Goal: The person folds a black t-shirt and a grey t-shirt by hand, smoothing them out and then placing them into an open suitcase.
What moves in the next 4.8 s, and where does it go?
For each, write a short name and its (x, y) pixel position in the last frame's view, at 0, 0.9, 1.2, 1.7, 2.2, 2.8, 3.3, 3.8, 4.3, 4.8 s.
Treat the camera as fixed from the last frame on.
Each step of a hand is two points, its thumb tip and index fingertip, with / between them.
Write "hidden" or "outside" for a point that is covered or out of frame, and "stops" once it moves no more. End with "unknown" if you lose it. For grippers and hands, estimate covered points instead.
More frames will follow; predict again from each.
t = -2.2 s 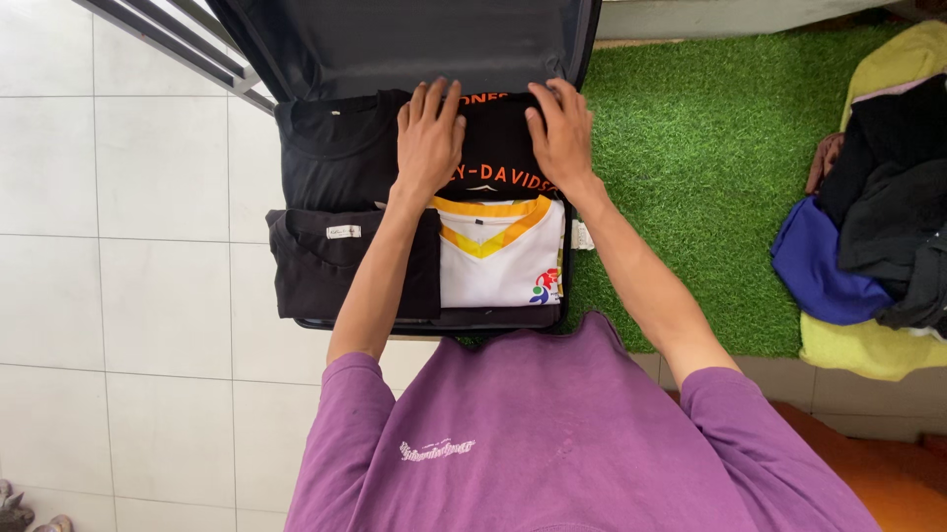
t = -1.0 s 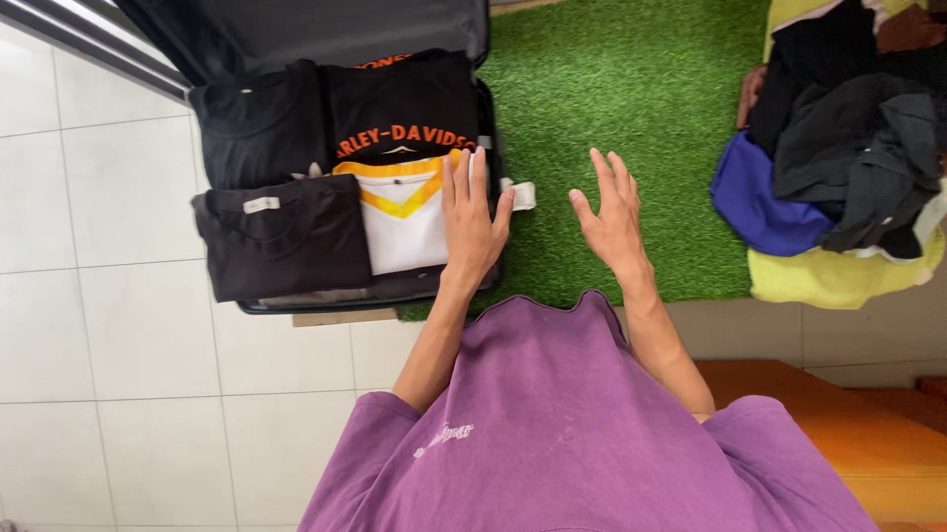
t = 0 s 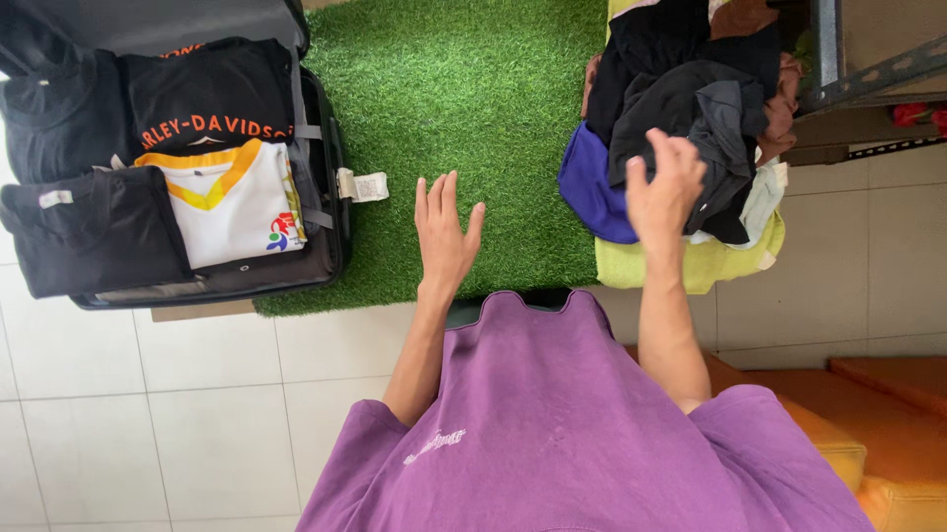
dark grey t-shirt with white print: (692, 136) (660, 97) (572, 104) (515, 75) (449, 106) (473, 133) (466, 122) (462, 149) (485, 107) (500, 117)
left hand: (480, 206)/(451, 173) (517, 203)/(494, 162) (529, 181)/(515, 146) (352, 126)/(356, 100) (334, 145)/(316, 123) (363, 147)/(342, 117) (323, 111)/(334, 99) (327, 115)/(357, 107) (385, 139)/(381, 105) (319, 126)/(336, 90)
right hand: (634, 164)/(652, 133) (643, 80)/(622, 73) (541, 103)/(516, 89) (551, 1)/outside outside (595, 102)/(598, 55) (635, 42)/(636, 22) (644, 56)/(586, 99) (653, 22)/outside (712, 13)/outside

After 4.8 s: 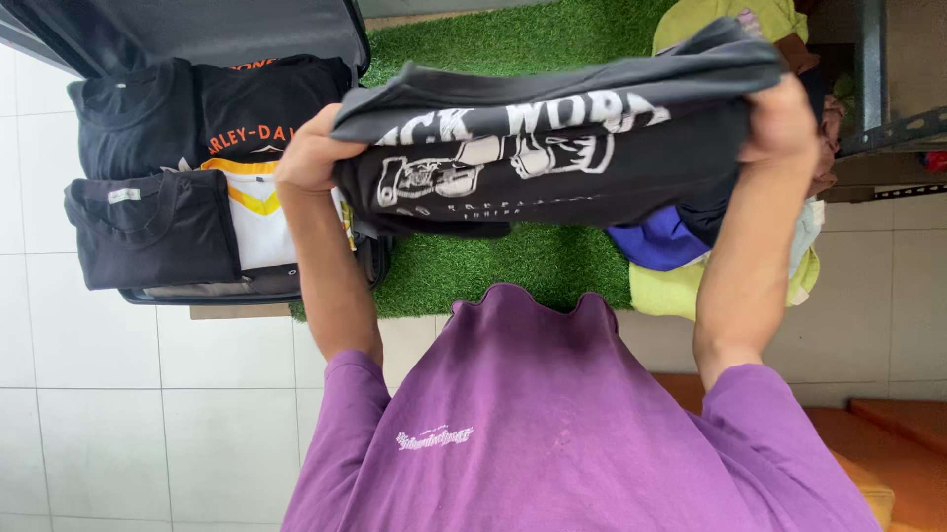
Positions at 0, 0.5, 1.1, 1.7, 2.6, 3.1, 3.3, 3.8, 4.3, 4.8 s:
dark grey t-shirt with white print: (533, 148) (527, 166) (521, 176) (523, 151) (524, 151) (526, 173) stops
left hand: (358, 144)/(377, 110) (422, 134)/(428, 123) (429, 100)/(425, 99) (484, 186)/(458, 193) (443, 259)/(439, 257) (439, 280)/(440, 275) (426, 295)/(419, 297) (512, 250)/(511, 224) (571, 228)/(577, 199) (428, 163)/(406, 157)
right hand: (744, 67)/(728, 51) (656, 117)/(654, 94) (643, 94)/(634, 79) (600, 158)/(608, 157) (622, 253)/(621, 253) (641, 282)/(630, 281) (642, 302)/(651, 314) (613, 221)/(621, 219) (606, 122)/(612, 105) (592, 146)/(612, 128)

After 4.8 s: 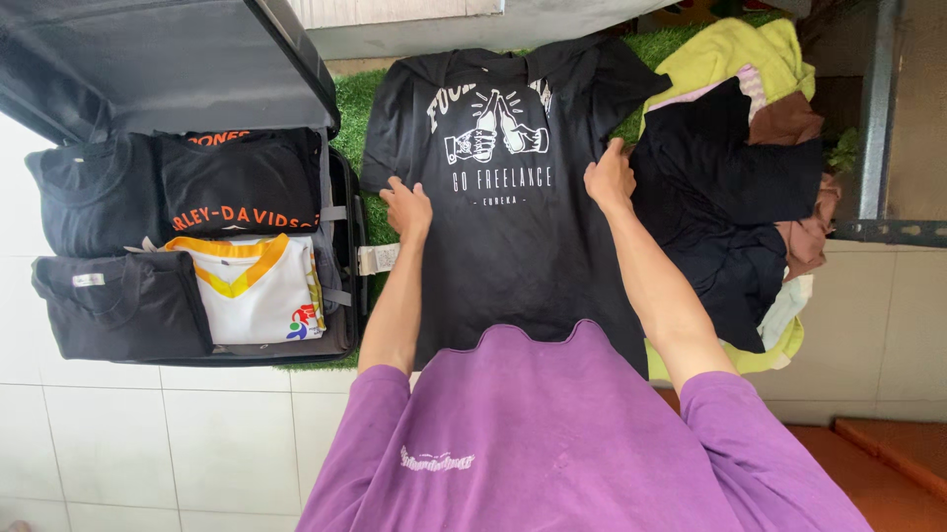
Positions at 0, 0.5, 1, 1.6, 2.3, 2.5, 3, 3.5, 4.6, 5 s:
dark grey t-shirt with white print: (515, 204) (513, 236) (516, 227) (518, 212) (522, 190) (521, 192) (525, 177) (505, 185) (501, 195) (507, 213)
left hand: (416, 183)/(393, 177) (431, 196)/(412, 181) (452, 132)/(441, 125) (423, 145)/(396, 122) (452, 100)/(447, 77) (456, 92)/(453, 72) (463, 51)/(446, 39) (489, 100)/(515, 117) (540, 196)/(539, 179) (486, 270)/(480, 270)
right hand: (591, 164)/(612, 145) (616, 195)/(624, 175) (547, 135)/(548, 120) (610, 120)/(640, 81) (644, 89)/(679, 53) (652, 92)/(690, 59) (671, 60)/(683, 49) (529, 138)/(525, 95) (596, 256)/(610, 243) (610, 304)/(629, 289)

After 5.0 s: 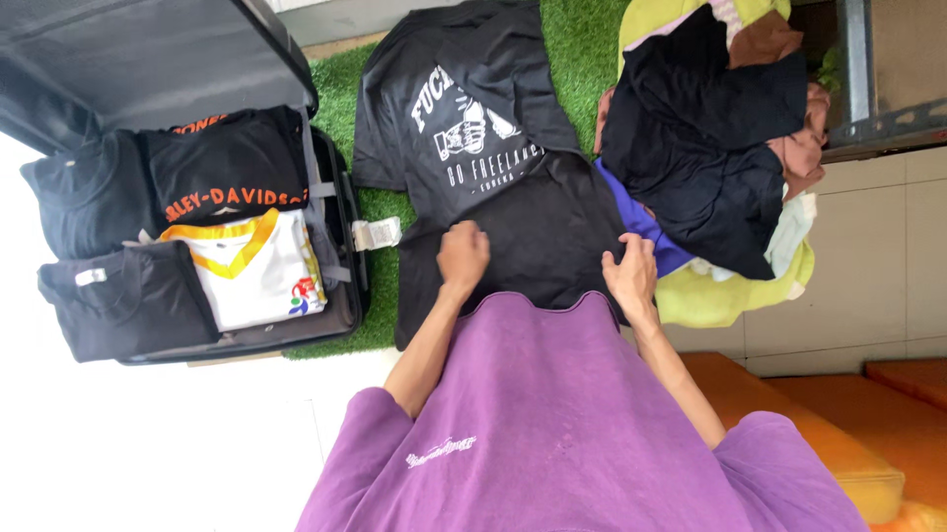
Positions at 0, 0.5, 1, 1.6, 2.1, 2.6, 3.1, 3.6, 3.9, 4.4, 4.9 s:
dark grey t-shirt with white print: (496, 174) (496, 189) (492, 190) (480, 213) (474, 199) (477, 188) (487, 183) (487, 186) (485, 183) (484, 176) (480, 177)
left hand: (481, 234)/(475, 235) (436, 286)/(403, 278) (425, 300)/(414, 298) (536, 275)/(534, 277) (531, 289)/(518, 286) (466, 227)/(451, 212) (434, 228)/(425, 223) (439, 172)/(419, 168) (479, 128)/(463, 128) (515, 135)/(499, 137) (445, 151)/(420, 133)
right hand: (607, 254)/(625, 237) (611, 271)/(624, 256) (624, 281)/(638, 271) (555, 315)/(566, 291) (546, 330)/(547, 305) (575, 241)/(582, 227) (567, 233)/(579, 223) (578, 199)/(587, 195) (570, 107)/(568, 96) (550, 79)/(539, 70) (539, 73)/(537, 45)

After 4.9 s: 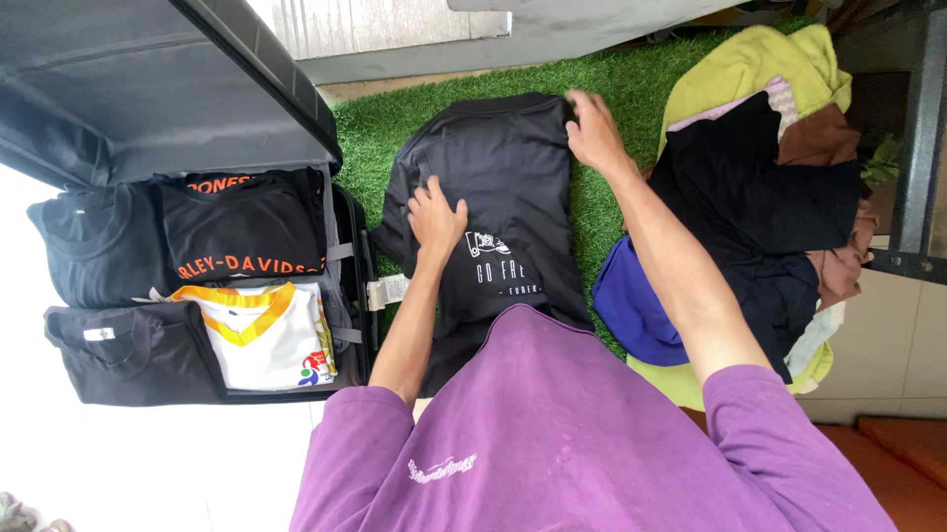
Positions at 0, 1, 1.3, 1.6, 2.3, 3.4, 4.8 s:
dark grey t-shirt with white print: (496, 233) (506, 211) (501, 214) (499, 209) (496, 232) (496, 245) (496, 257)
left hand: (461, 200)/(436, 178) (564, 95)/(582, 55) (515, 153)/(512, 136) (519, 246)/(518, 243) (542, 264)/(534, 255) (529, 284)/(515, 271) (518, 381)/(506, 380)
right hand: (570, 125)/(570, 94) (577, 210)/(593, 198) (571, 268)/(586, 254) (577, 273)/(589, 268) (574, 335)/(599, 321) (579, 352)/(588, 335) (574, 355)/(587, 347)

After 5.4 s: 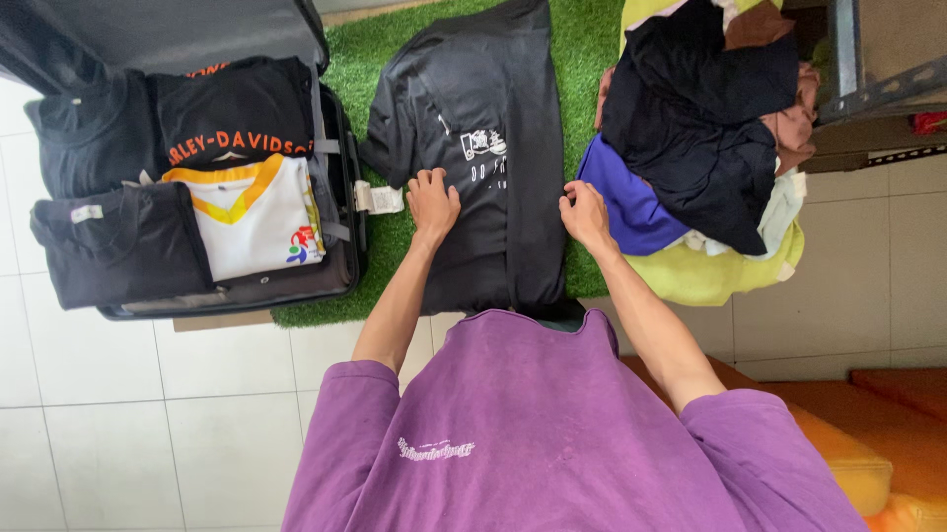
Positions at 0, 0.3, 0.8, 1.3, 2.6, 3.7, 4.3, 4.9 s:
dark grey t-shirt with white print: (485, 160) (484, 161) (488, 157) (490, 156) (481, 122) (481, 132) (486, 146) (484, 143)
left hand: (452, 189)/(443, 173) (419, 150)/(401, 125) (383, 124)/(362, 113) (420, 96)/(404, 69) (458, 87)/(436, 88) (503, 140)/(496, 132) (475, 141)/(468, 143) (479, 146)/(465, 148)
right hand: (563, 198)/(569, 188) (561, 163)/(569, 149) (562, 153)/(572, 152) (562, 100)/(567, 97) (521, 26)/(513, 14) (541, 74)/(535, 77) (547, 100)/(557, 84) (552, 118)/(558, 114)

